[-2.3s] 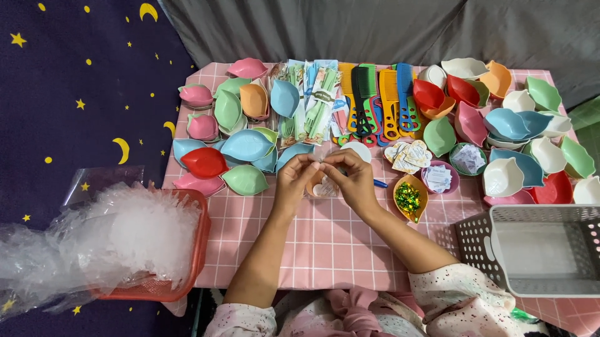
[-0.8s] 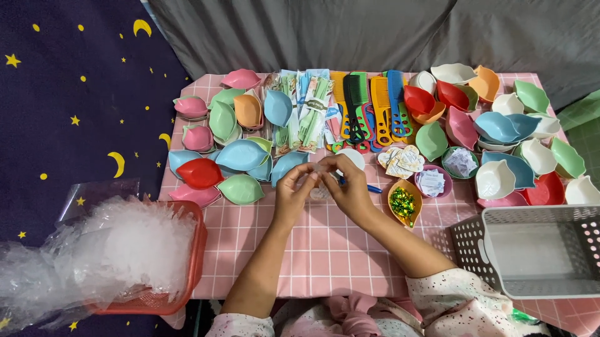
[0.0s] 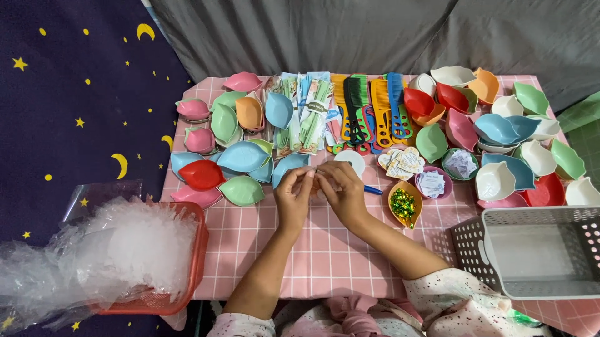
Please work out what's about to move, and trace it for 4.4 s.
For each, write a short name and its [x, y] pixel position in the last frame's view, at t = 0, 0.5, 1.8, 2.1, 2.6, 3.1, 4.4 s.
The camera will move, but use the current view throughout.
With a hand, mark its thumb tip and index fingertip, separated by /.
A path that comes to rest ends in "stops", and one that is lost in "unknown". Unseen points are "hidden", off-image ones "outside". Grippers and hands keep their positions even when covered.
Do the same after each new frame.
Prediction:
orange leaf dish in clear bag with heart tag: [316, 187] [320, 191] [318, 196] [316, 195] [316, 198] [318, 204] [320, 206]

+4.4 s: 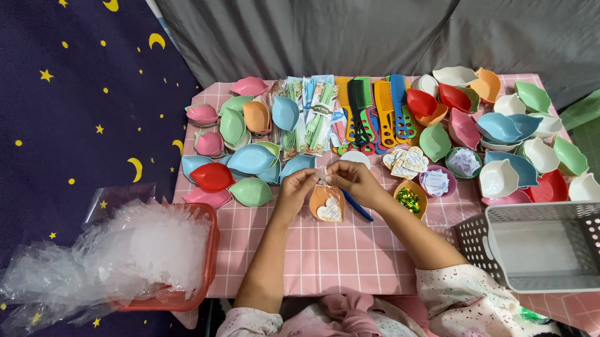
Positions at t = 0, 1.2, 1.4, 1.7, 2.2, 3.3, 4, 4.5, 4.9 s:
orange leaf dish in clear bag with heart tag: [326, 202] [324, 194] [324, 193] [324, 193] [324, 190] [325, 198] [323, 190] [323, 194] [324, 189]

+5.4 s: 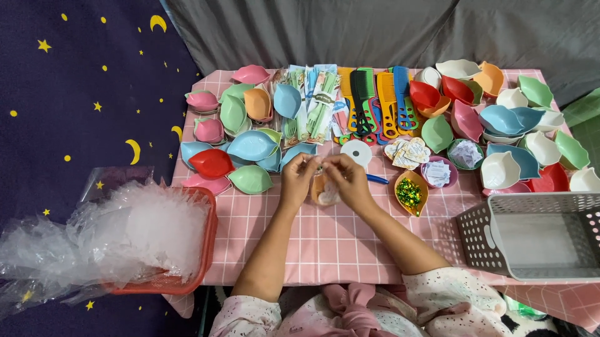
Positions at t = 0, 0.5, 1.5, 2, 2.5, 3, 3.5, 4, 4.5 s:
right hand: [323, 167]/[321, 165] [325, 154]/[324, 151] [319, 156]/[317, 150] [317, 156]/[315, 155] [316, 160]/[313, 159] [321, 153]/[318, 151] [331, 141]/[321, 136] [327, 152]/[326, 152] [320, 153]/[320, 152]

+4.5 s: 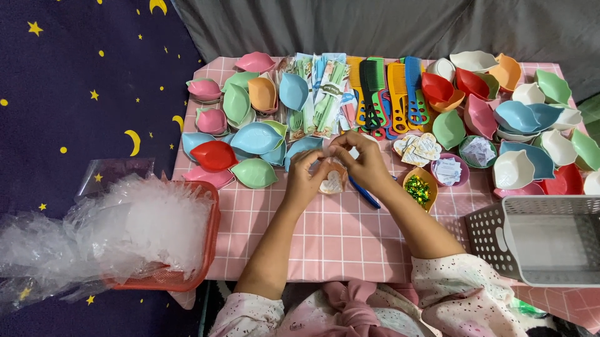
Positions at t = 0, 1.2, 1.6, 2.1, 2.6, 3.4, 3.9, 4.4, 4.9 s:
orange leaf dish in clear bag with heart tag: [332, 177] [311, 170] [325, 168] [378, 186] outside outside outside stops
left hand: [328, 158]/[329, 159] [306, 146]/[311, 145] [326, 162]/[326, 157] [317, 164]/[299, 129] [280, 154]/[284, 145] [272, 152]/[280, 148] [269, 152]/[275, 149] [269, 150]/[275, 148] [266, 215]/[254, 216]
right hand: [329, 148]/[329, 148] [326, 175]/[326, 163] [327, 155]/[326, 147] [382, 182]/[384, 176] outside outside outside outside [444, 170]/[446, 176]

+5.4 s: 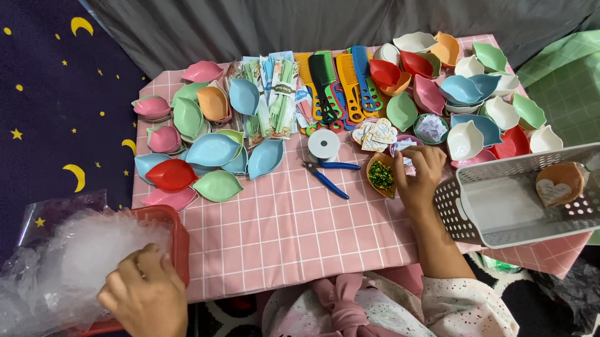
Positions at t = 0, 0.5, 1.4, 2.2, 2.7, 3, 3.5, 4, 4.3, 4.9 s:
red leaf-shaped dish: [384, 72] [384, 72] [384, 69] [324, 131] [322, 181] [325, 178] [333, 196] [316, 181] [310, 185] [310, 197]
clear plastic bag: hidden hidden [220, 287] [294, 238] [297, 238] [299, 236] [303, 228] [290, 223] [292, 223] [303, 220]
left hand: [159, 253]/[156, 251] [130, 253]/[148, 254] [222, 304]/[238, 290] [293, 217]/[300, 202] [291, 209]/[293, 208] [289, 207]/[292, 205] [293, 202]/[295, 201] [302, 191]/[304, 189] [303, 193]/[299, 180] [301, 195]/[307, 183]
right hand: [398, 151]/[401, 157] [376, 149]/[382, 151] [374, 87]/[379, 87] [341, 154]/[337, 156] [338, 196]/[336, 195] [342, 184]/[337, 179] [346, 177]/[342, 171] [328, 160]/[321, 153] [324, 164]/[320, 160] [340, 158]/[336, 154]

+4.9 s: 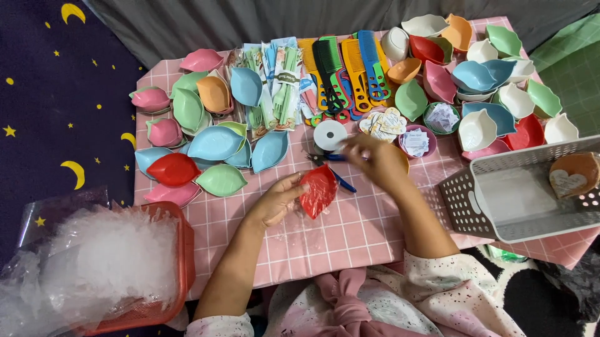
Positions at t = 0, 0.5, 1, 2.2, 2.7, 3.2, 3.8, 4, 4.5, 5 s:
red leaf-shaped dish: [318, 190] [314, 185] [311, 183] [314, 180] [311, 177] [319, 190] [318, 204] [316, 209] [309, 221] [305, 226]
clear plastic bag: [310, 213] [305, 211] [302, 208] [308, 203] [308, 199] [314, 203] [317, 207] [315, 210] [311, 220] [308, 225]
small white paper label: hidden hidden [424, 100] [318, 177] [315, 182] [322, 197] [319, 212] [316, 218] [305, 227] [302, 230]
blue-handled cutters: [334, 168] [334, 168] [334, 168] [334, 168] [334, 168] [334, 168] [334, 168] [334, 168] [334, 168] [321, 192]
left hand: [308, 187]/[313, 175] [302, 181]/[308, 170] [300, 179]/[306, 168] [307, 177]/[307, 163] [301, 173]/[304, 160] [308, 176]/[314, 164] [310, 177]/[315, 168] [310, 185]/[313, 185] [313, 183]/[309, 167] [311, 147]/[309, 145]
right hand: [349, 150]/[344, 145] [435, 112]/[443, 113] [432, 102]/[433, 107] [320, 169]/[320, 168] [321, 173]/[325, 170] [321, 166]/[319, 162] [326, 181]/[324, 180] [329, 183]/[325, 180] [339, 191]/[350, 161] [334, 205]/[347, 168]

